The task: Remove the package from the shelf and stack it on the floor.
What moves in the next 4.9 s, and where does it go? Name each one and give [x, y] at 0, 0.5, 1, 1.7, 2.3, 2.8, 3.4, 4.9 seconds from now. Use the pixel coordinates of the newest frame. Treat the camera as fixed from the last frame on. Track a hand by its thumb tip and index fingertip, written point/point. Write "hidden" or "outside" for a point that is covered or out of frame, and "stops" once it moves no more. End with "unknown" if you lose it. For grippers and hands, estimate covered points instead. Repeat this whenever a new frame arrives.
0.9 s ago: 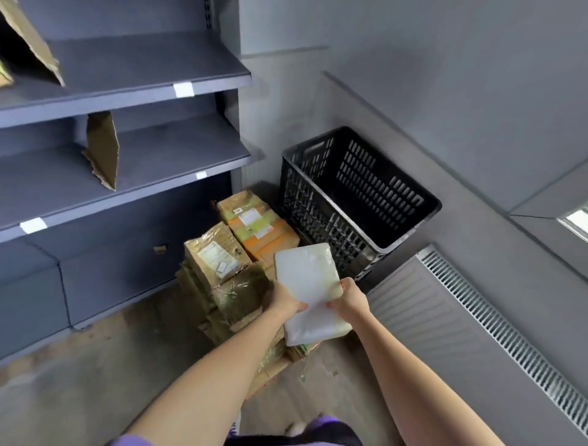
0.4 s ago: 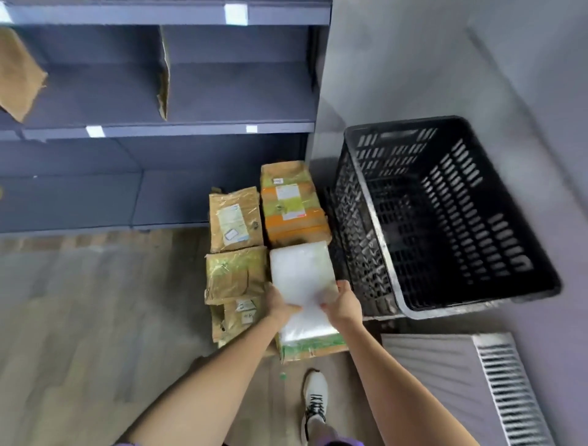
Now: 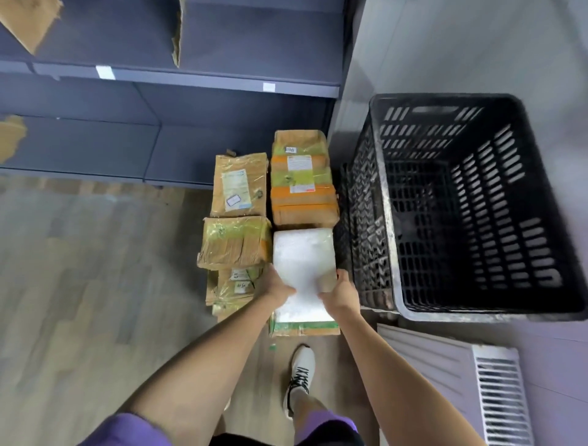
left hand: [294, 288]/[265, 262] [258, 257]/[244, 240] [93, 194]/[83, 179] outside outside outside outside outside
right hand: [320, 291]/[335, 274] [288, 259]/[299, 237] [122, 192]/[139, 168] outside outside outside outside outside

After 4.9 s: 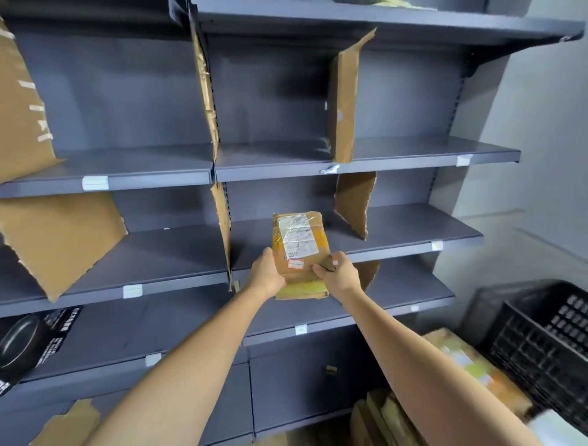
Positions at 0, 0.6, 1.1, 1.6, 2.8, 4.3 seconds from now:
small cardboard package with yellow tape and white label: [300, 254] [408, 364] outside outside [521, 399] [509, 376]
left hand: [286, 282]/[276, 260] [386, 407]/[369, 350] outside outside [479, 395]/[491, 377] [479, 367]/[484, 355]
right hand: [315, 264]/[328, 261] [425, 396]/[449, 405] outside outside [527, 420]/[546, 430] [518, 386]/[531, 395]

